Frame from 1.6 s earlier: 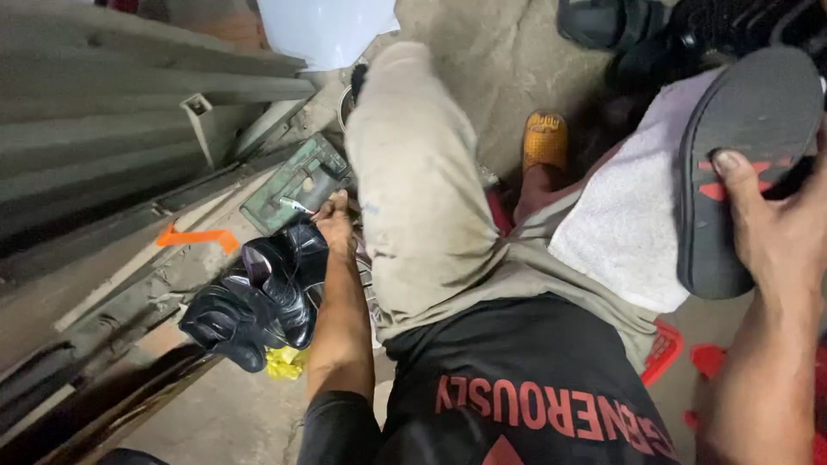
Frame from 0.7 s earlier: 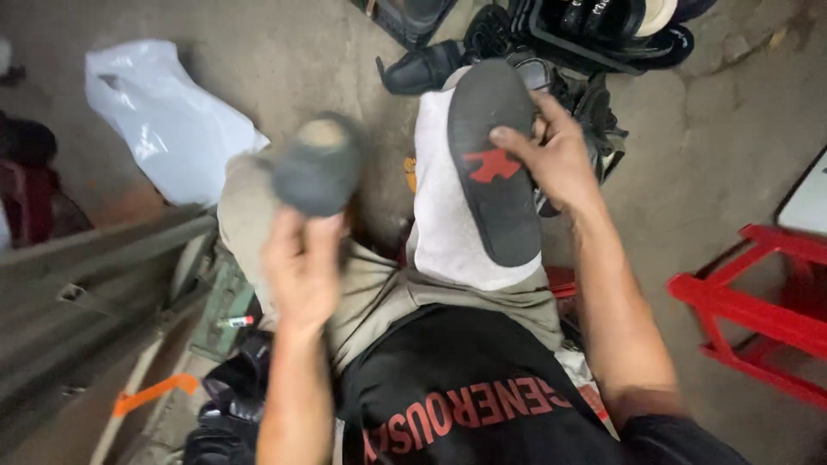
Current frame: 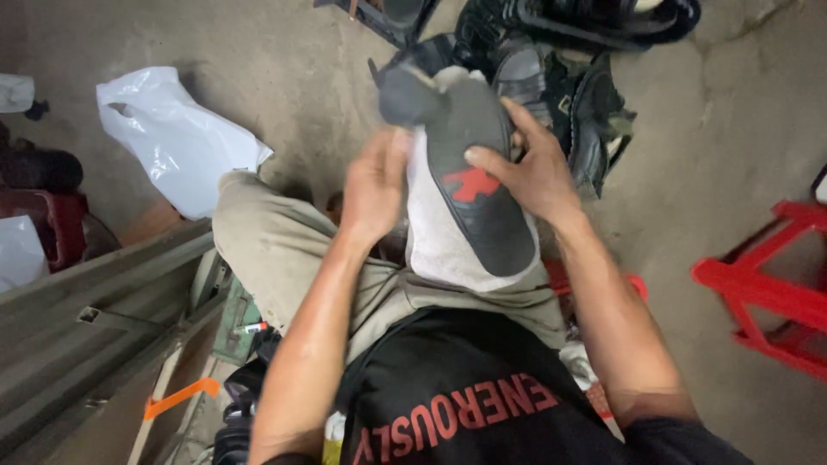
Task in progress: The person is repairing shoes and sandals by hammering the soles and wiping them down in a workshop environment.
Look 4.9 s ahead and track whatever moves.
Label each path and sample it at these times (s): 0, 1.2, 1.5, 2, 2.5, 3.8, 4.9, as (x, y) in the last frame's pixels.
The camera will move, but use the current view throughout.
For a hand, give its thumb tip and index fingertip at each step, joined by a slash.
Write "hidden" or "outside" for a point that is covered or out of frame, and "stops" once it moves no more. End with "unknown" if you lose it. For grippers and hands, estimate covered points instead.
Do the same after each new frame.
rubber mallet with wooden handle: (408, 99) (427, 148) (423, 129) (422, 141) (432, 169) (416, 142) (371, 123)
dark Nike sandal with red sole logo: (479, 178) (481, 77) (497, 77) (530, 43) (538, 77) (483, 122) (471, 84)
left hand: (405, 131)/(415, 141) (424, 185)/(420, 192) (415, 171)/(404, 140) (417, 178)/(411, 193) (420, 204)/(419, 181) (409, 176)/(407, 159) (374, 166)/(390, 193)
right hand: (471, 154)/(505, 99) (499, 31)/(527, 1) (496, 41)/(512, 16) (558, 17)/outside (570, 72)/(601, 43) (529, 150)/(543, 141) (473, 103)/(497, 93)

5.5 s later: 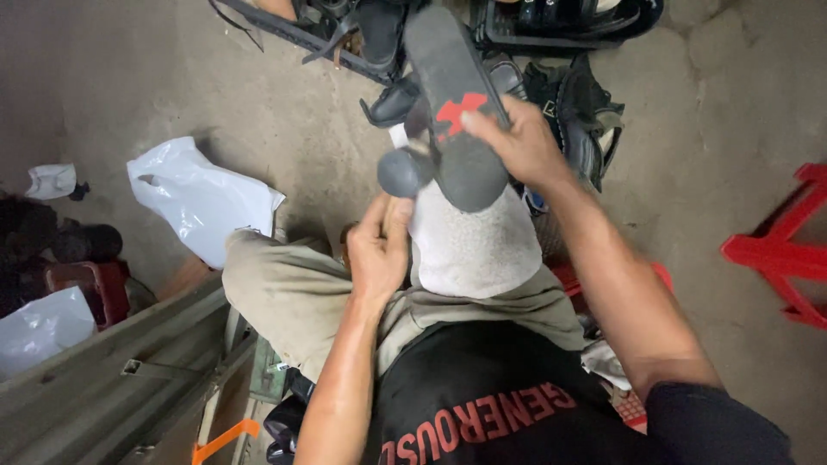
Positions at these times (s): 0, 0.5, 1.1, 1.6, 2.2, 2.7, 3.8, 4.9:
rubber mallet with wooden handle: (406, 173) (413, 173) (421, 167) (428, 189) (432, 182) (399, 185) (413, 182) (451, 257)
dark Nike sandal with red sole logo: (456, 110) (475, 79) (476, 82) (479, 92) (507, 125) (519, 140) (465, 148) (496, 144)
left hand: (401, 202)/(402, 183) (410, 207)/(412, 193) (413, 208)/(396, 184) (417, 222)/(410, 196) (424, 225)/(407, 192) (396, 231)/(384, 192) (410, 223)/(402, 195) (443, 297)/(430, 259)
right hand: (457, 120)/(475, 134) (482, 93)/(480, 84) (475, 64)/(484, 42) (482, 88)/(503, 61) (544, 97)/(540, 75) (568, 157)/(553, 127) (492, 194)/(505, 183) (512, 202)/(508, 149)

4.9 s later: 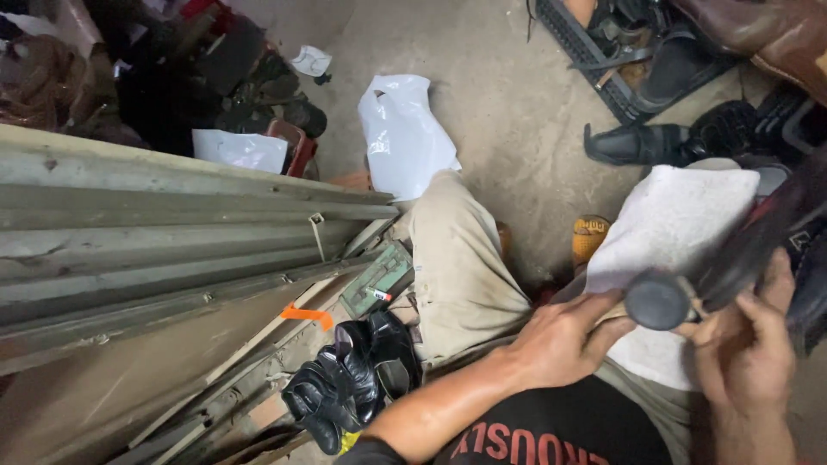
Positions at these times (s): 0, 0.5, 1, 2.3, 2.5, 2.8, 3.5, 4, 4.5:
rubber mallet with wooden handle: (659, 301) (581, 295) (623, 226) (635, 276) (642, 226) (646, 200) (636, 229) (628, 234) (625, 238)
dark Nike sandal with red sole logo: (765, 232) (710, 207) (728, 207) (680, 238) (671, 252) (660, 268) (638, 291) (626, 295) (642, 289)
left hand: (629, 329)/(627, 291) (567, 320)/(563, 299) (639, 286)/(612, 258) (624, 305)/(614, 224) (638, 263)/(630, 221) (642, 233)/(631, 175) (663, 254)/(619, 203) (668, 251)/(611, 220) (662, 261)/(617, 228)
right hand: (742, 296)/(776, 245) (714, 248)/(775, 222) (736, 269)/(764, 243) (746, 240)/(699, 214) (736, 243)/(678, 214) (744, 254)/(698, 225) (713, 236)/(651, 231) (673, 237)/(630, 228) (700, 223)/(638, 209)

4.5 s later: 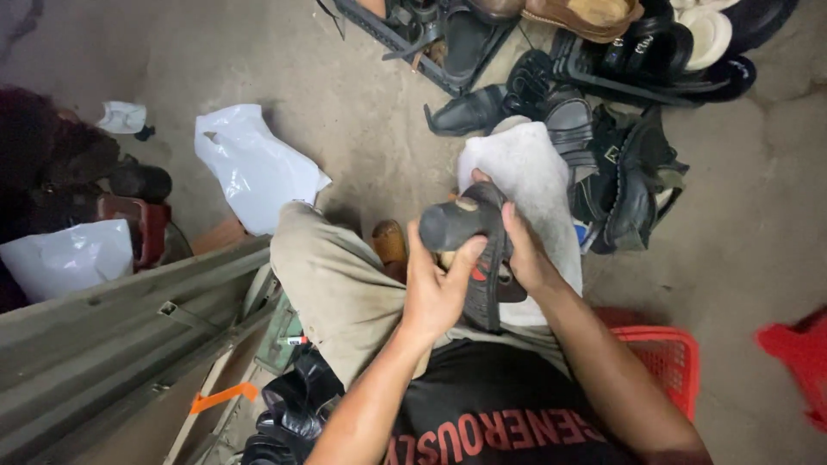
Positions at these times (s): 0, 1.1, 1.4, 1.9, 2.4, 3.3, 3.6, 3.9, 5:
rubber mallet with wooden handle: (454, 225) (463, 191) (456, 175) (457, 207) (470, 224) (439, 174) (444, 158) (443, 167) (345, 251)
dark Nike sandal with red sole logo: (487, 262) (515, 184) (515, 191) (533, 190) (527, 220) (493, 246) (489, 254) (493, 249) (390, 241)
left hand: (486, 237)/(447, 216) (500, 198)/(433, 173) (485, 187)/(444, 162) (458, 217)/(448, 202) (480, 244)/(456, 209) (458, 172)/(399, 156) (470, 159)/(403, 144) (449, 168)/(421, 152) (373, 273)/(316, 234)
right hand: (507, 189)/(460, 190) (531, 224)/(564, 176) (526, 233)/(559, 187) (548, 249)/(567, 193) (546, 172)/(532, 203) (486, 242)/(500, 250) (484, 250)/(497, 260) (486, 248)/(505, 225) (389, 259)/(382, 204)

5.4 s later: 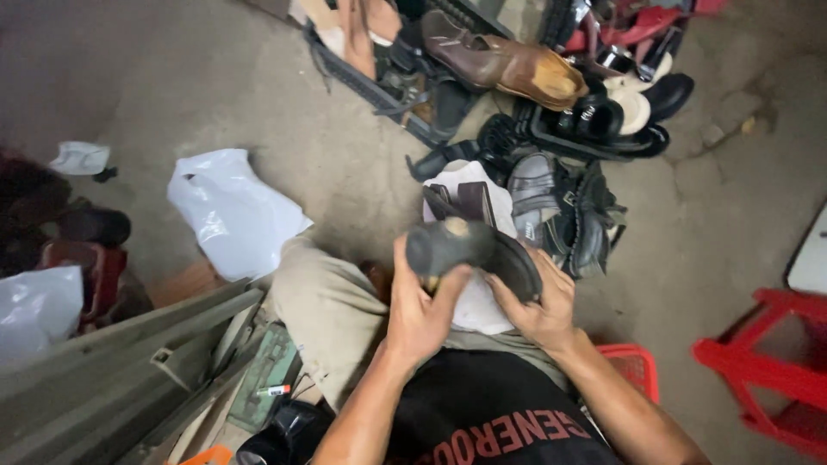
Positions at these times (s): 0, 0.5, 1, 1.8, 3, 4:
rubber mallet with wooden handle: (448, 247) (484, 255) (439, 199) (484, 199) (437, 173) (471, 202)
dark Nike sandal with red sole logo: (491, 245) (517, 246) (512, 233) (517, 225) (486, 248) (492, 262)
left hand: (467, 264)/(442, 232) (508, 270)/(464, 227) (460, 206)/(428, 193) (509, 213)/(465, 188) (463, 185)/(427, 169) (496, 207)/(465, 199)
right hand: (494, 275)/(509, 248) (527, 272)/(531, 262) (544, 262)/(537, 230) (521, 290)/(538, 233) (490, 335)/(506, 274) (504, 200)/(488, 178)

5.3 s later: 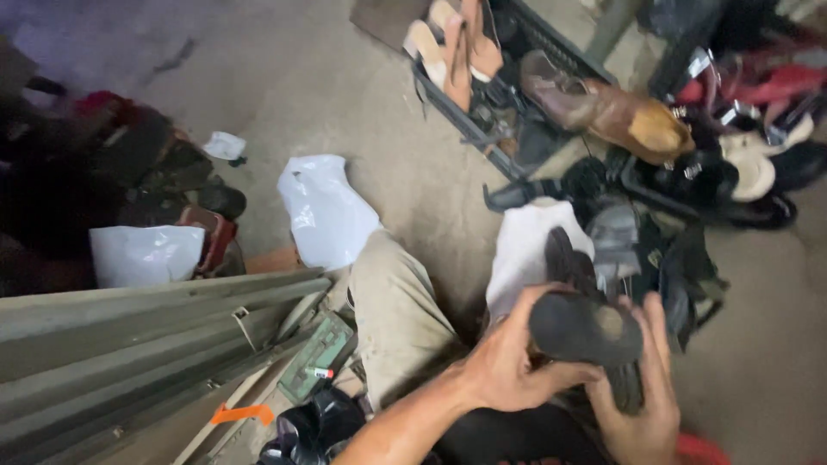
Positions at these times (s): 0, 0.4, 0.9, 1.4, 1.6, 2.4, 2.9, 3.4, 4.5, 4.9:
rubber mallet with wooden handle: (584, 331) (556, 293) (520, 251) (507, 266) (513, 279) (532, 250) (518, 250) (525, 221) (544, 252) (530, 223)
dark Nike sandal with red sole logo: (594, 310) (600, 335) (587, 310) (554, 272) (551, 273) (577, 292) (593, 308) (583, 292) (564, 292) (559, 273)
left hand: (592, 378)/(571, 287) (563, 315)/(547, 282) (527, 265)/(511, 246) (528, 280)/(494, 249) (537, 300)/(506, 262) (516, 269)/(520, 257) (502, 272)/(508, 261) (512, 248)/(507, 241) (526, 275)/(522, 258) (513, 249)/(518, 243)
right hand: (597, 364)/(634, 315) (602, 394)/(633, 342) (590, 395)/(611, 342) (555, 308)/(566, 283) (548, 287)/(571, 252) (578, 286)/(594, 252) (593, 293)/(592, 263) (584, 286)/(580, 257) (575, 310)/(589, 306) (565, 285)/(585, 281)

